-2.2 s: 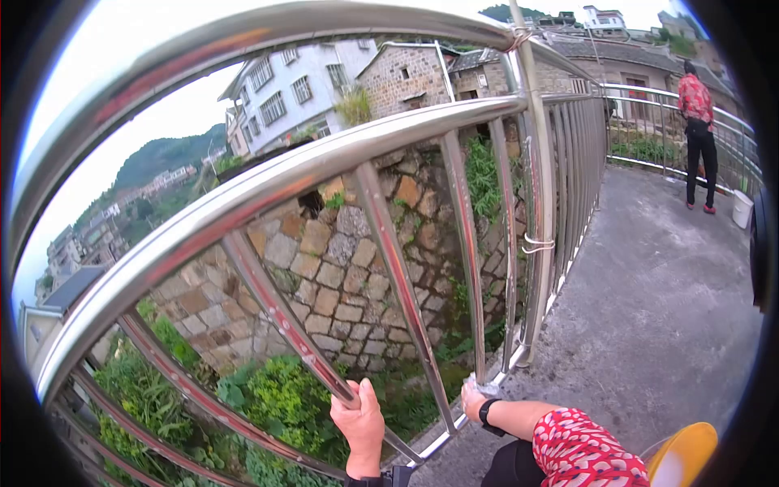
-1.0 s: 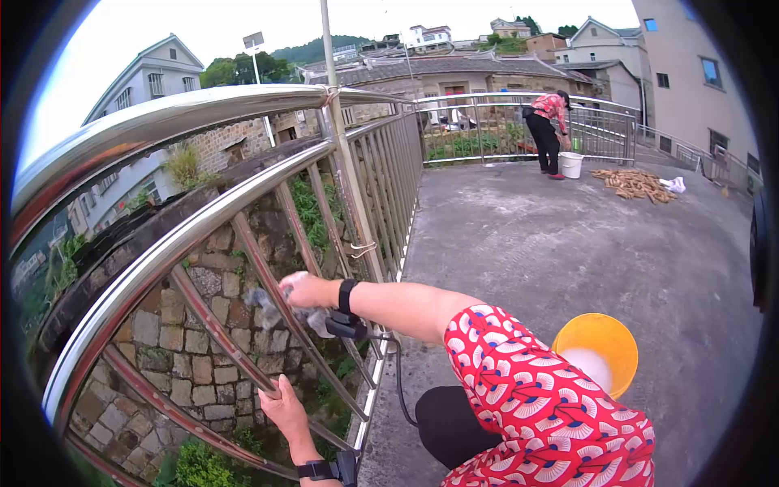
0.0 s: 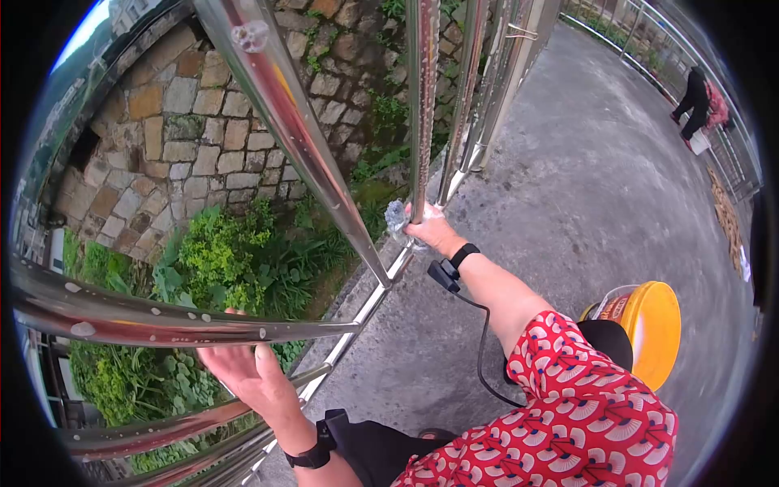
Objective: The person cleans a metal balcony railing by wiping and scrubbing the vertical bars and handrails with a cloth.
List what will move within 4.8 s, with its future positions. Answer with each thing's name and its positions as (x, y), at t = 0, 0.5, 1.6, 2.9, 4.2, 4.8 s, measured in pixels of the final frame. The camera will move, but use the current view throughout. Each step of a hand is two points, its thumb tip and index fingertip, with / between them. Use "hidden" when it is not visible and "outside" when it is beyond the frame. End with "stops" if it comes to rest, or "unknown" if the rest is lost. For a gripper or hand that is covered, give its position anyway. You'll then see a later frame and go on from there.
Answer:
gray cleaning cloth: (404, 220) (411, 229) outside (450, 150) outside (360, 243)
left hand: (246, 339)/(208, 321) (314, 337)/(327, 309) (324, 328)/(329, 319) (326, 327)/(330, 315) (325, 324)/(327, 314) (293, 358)/(266, 343)
right hand: (402, 225)/(406, 208) (407, 240)/(421, 222) outside (435, 178)/(399, 173) unknown

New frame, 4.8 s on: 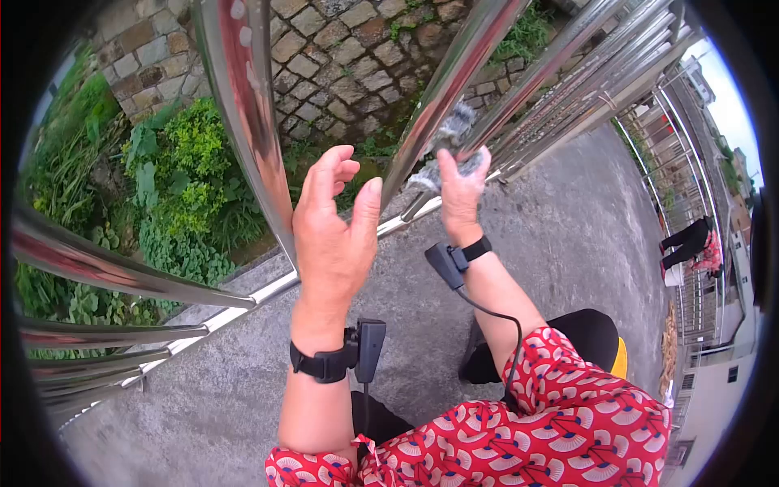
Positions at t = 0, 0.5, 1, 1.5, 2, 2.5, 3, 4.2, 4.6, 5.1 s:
gray cleaning cloth: (448, 146) (403, 210) (566, 93) outside (417, 188) (356, 233) (406, 128) (392, 206) hidden outside
left hand: (380, 180)/(352, 148) (283, 200)/(280, 167) (312, 178)/(303, 202) (312, 181)/(303, 202) (311, 184)/(304, 204) (310, 185)/(305, 186) (310, 181)/(305, 200) (306, 184)/(301, 192) (308, 181)/(302, 196) (320, 189)/(305, 181)
right hand: (440, 150)/(471, 139) (401, 212)/(425, 196) (550, 84)/(592, 67) outside (395, 205)/(400, 200) (354, 205)/(344, 216) (455, 62)/(411, 68) (390, 205)/(395, 173) unknown

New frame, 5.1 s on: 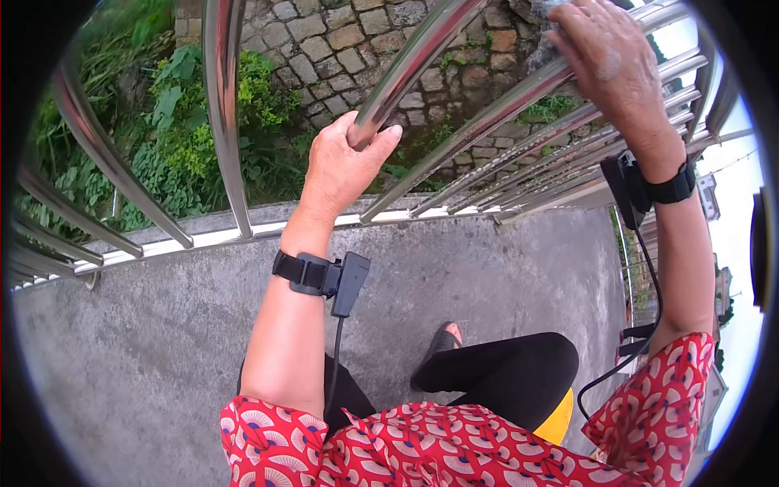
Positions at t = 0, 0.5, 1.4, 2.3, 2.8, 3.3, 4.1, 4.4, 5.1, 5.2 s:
gray cleaning cloth: (545, 24) (498, 86) (447, 155) (338, 128) hidden (299, 196) (449, 49) outside (308, 207) (306, 200)
left hand: (397, 131)/(379, 125) (394, 139)/(371, 135) (335, 78)/(323, 60) (259, 102)/(245, 114) (245, 95)/(245, 106) (243, 90)/(251, 89) (110, 114)/(93, 129) (103, 128)/(66, 164) (126, 135)/(131, 147) (125, 133)/(129, 148)
right hand: (572, 44)/(563, 21) (346, 213)/(347, 202) (408, 169)/(413, 163) (357, 149)/(362, 95) unknown

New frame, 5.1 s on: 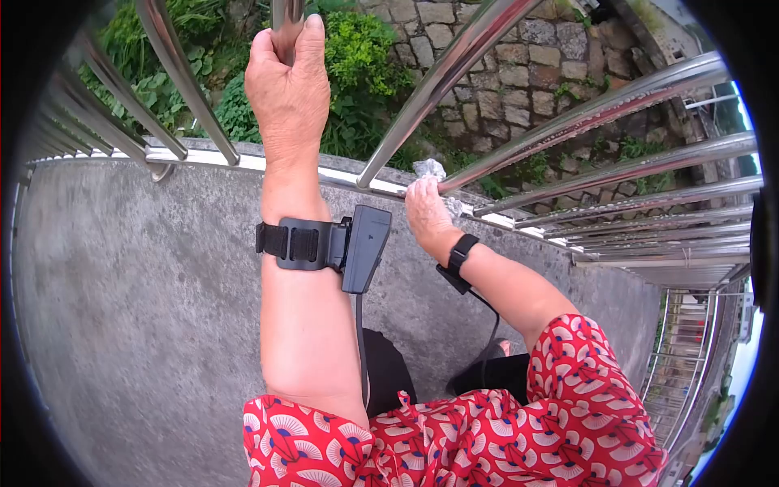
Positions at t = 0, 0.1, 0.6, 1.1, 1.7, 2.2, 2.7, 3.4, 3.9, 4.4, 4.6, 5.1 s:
gray cleaning cloth: (432, 180) (430, 173) (453, 154) (471, 174) (439, 170) (671, 90) (543, 135) (415, 193) hidden outside (478, 39) (359, 150)
left hand: (321, 18)/(310, 37) (318, 16)/(306, 36) (317, 19)/(301, 36) (315, 23)/(299, 35) (307, 32)/(297, 41) (294, 34)/(276, 40) unknown
right hand: (415, 202)/(417, 180) (407, 195)/(413, 179) (450, 188)/(454, 183) (485, 161)/(486, 161) (426, 193)/(431, 185) (690, 77)/(673, 55) unknown

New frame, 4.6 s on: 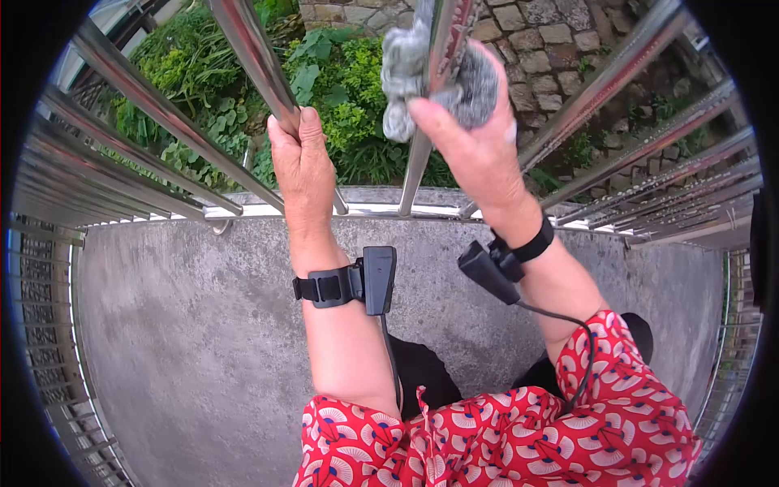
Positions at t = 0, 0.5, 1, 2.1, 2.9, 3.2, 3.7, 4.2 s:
gray cleaning cloth: (436, 83) (392, 184) hidden (421, 154) (409, 10) hidden (398, 89) hidden
left hand: (307, 102)/(310, 113) (306, 109)/(306, 118) (299, 109)/(301, 118) (276, 110)/(309, 107) stops
right hand: (412, 107)/(456, 46) (397, 205)/(404, 175) unknown

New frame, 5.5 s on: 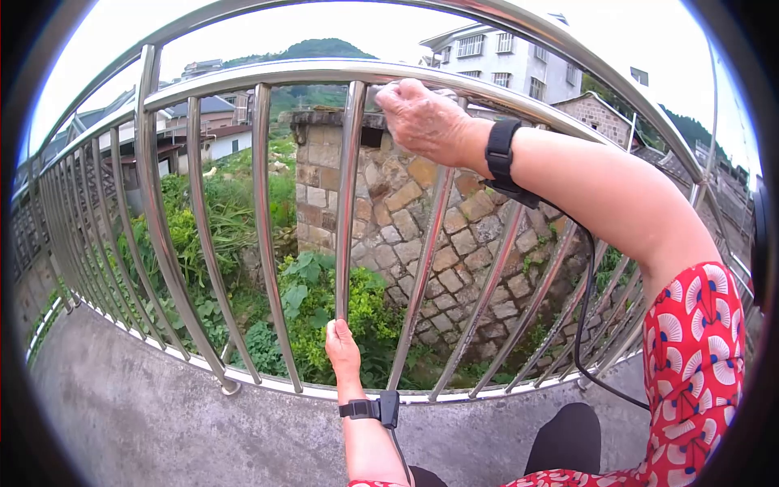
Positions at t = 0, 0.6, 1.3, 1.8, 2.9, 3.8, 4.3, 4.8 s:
gray cleaning cloth: (385, 100) (419, 93) (275, 85) (314, 79) outside hidden hidden (661, 185)
right hand: (420, 125)/(421, 112) (444, 120)/(438, 108) (311, 114)/(311, 102) (345, 114)/(348, 106) (438, 22)/(420, 16) unknown

